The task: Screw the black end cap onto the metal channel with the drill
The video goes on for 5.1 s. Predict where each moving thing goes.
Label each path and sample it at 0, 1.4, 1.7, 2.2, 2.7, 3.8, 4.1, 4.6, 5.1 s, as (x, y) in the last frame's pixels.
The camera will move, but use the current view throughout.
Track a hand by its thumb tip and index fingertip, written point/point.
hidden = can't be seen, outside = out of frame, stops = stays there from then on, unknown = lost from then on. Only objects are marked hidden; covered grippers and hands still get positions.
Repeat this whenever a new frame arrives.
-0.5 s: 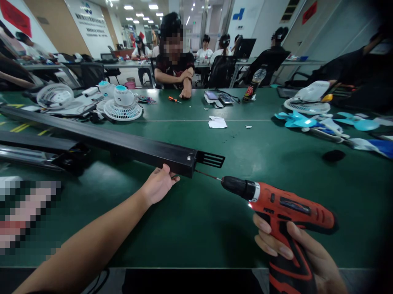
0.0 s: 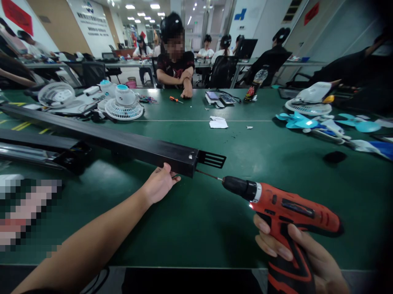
red and black cordless drill: (282, 212) (279, 214) (277, 211) (276, 209) (272, 204) (271, 203) (273, 205) (277, 205) (279, 205)
left hand: (167, 161)/(173, 165) (155, 150)/(168, 150) (155, 151)/(169, 150) (155, 151)/(169, 150) (154, 151)/(172, 151) (152, 153)/(173, 152) (160, 157)/(175, 156) (166, 161)/(176, 161) (163, 163)/(175, 156)
right hand: (282, 221)/(265, 231) (271, 216)/(251, 224) (267, 213)/(252, 225) (266, 209)/(252, 223) (270, 203)/(252, 219) (265, 206)/(249, 216) (278, 218)/(255, 212) (287, 214)/(258, 216) (289, 215)/(260, 216)

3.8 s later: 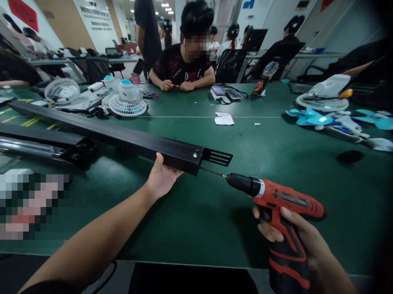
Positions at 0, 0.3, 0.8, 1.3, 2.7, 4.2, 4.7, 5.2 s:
red and black cordless drill: (279, 203) (282, 206) (286, 205) (288, 206) (289, 205) (290, 205) (291, 202) (289, 207)
left hand: (156, 149)/(177, 149) (164, 154)/(180, 153) (170, 158)/(180, 158) (168, 160)/(179, 153) (148, 148)/(164, 149) (130, 152)/(144, 153) (149, 151)/(169, 152) (159, 151)/(178, 159)
right hand: (274, 206)/(255, 216) (287, 220)/(262, 212) (297, 216)/(265, 216) (299, 216)/(266, 216) (301, 213)/(262, 217) (301, 215)/(262, 218) (304, 208)/(261, 211) (301, 221)/(259, 219)

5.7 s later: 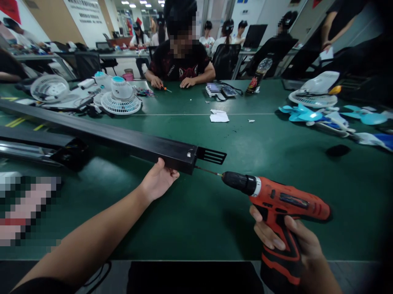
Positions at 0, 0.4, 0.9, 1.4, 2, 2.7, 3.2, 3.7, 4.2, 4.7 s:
red and black cordless drill: (278, 204) (276, 202) (279, 196) (274, 191) (277, 192) (277, 192) (277, 192) (277, 192) (279, 192) (280, 190)
left hand: (158, 156)/(172, 161) (161, 154)/(171, 159) (162, 154)/(170, 156) (162, 155)/(171, 156) (132, 134)/(142, 137) (136, 138)/(143, 138) stops
right hand: (282, 218)/(258, 220) (281, 212)/(259, 219) (288, 204)/(263, 213) (285, 196)/(262, 207) (286, 196)/(263, 208) stops

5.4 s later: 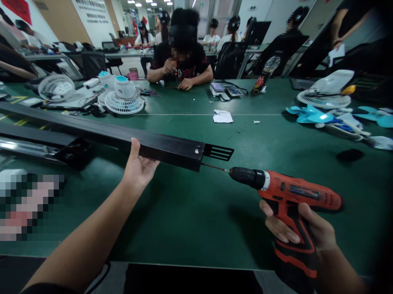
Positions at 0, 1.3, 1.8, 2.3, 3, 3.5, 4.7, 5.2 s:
left hand: (132, 134)/(143, 135) (154, 146)/(160, 150) (161, 149)/(165, 154) (165, 155)/(166, 163) (165, 155)/(163, 168) (166, 156)/(169, 165) (166, 155)/(171, 162) (166, 154)/(168, 164)
right hand: (297, 204)/(270, 214) (297, 202)/(266, 212) (300, 204)/(267, 208) (298, 204)/(266, 209) (297, 206)/(272, 211) (292, 200)/(270, 209) (296, 200)/(273, 204) (293, 203)/(274, 206)

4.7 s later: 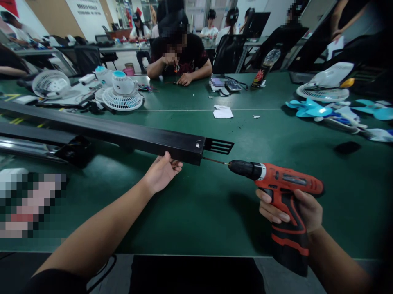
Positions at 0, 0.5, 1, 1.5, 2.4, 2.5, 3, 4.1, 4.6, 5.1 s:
red and black cordless drill: (281, 186) (280, 186) (281, 186) (280, 184) (280, 173) stops
left hand: (167, 151)/(172, 158) (167, 150)/(169, 160) (170, 148)/(165, 162) (169, 149)/(165, 161) (168, 147)/(172, 149) (162, 140)/(174, 144) (145, 137)/(166, 135) (130, 135)/(139, 133) (133, 140)/(136, 138) unknown
right hand: (293, 190)/(271, 195) (290, 193)/(272, 196) (292, 193)/(273, 196) (290, 188)/(270, 194) (294, 176)/(270, 181) (295, 176)/(270, 182) (295, 177)/(269, 181) (300, 175)/(273, 186) (299, 177)/(272, 185) (297, 176)/(269, 188)

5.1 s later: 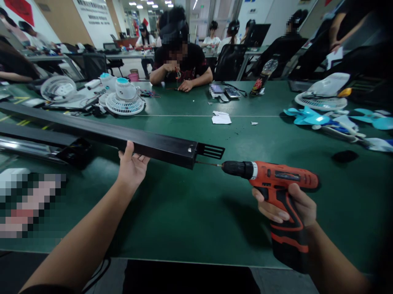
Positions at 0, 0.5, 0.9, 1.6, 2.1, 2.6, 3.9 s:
red and black cordless drill: (274, 183) (273, 180) (273, 180) (272, 176) (271, 176) (270, 178) (268, 171)
long black metal channel: (115, 133) (115, 132) (116, 131) (118, 128) (120, 129) (122, 128) (123, 128)
right hand: (291, 185)/(264, 196) (288, 182)/(265, 187) (287, 182)/(261, 182) (282, 178)/(259, 181) (281, 179)/(257, 183) (279, 180)/(256, 184) (275, 174)/(257, 177)

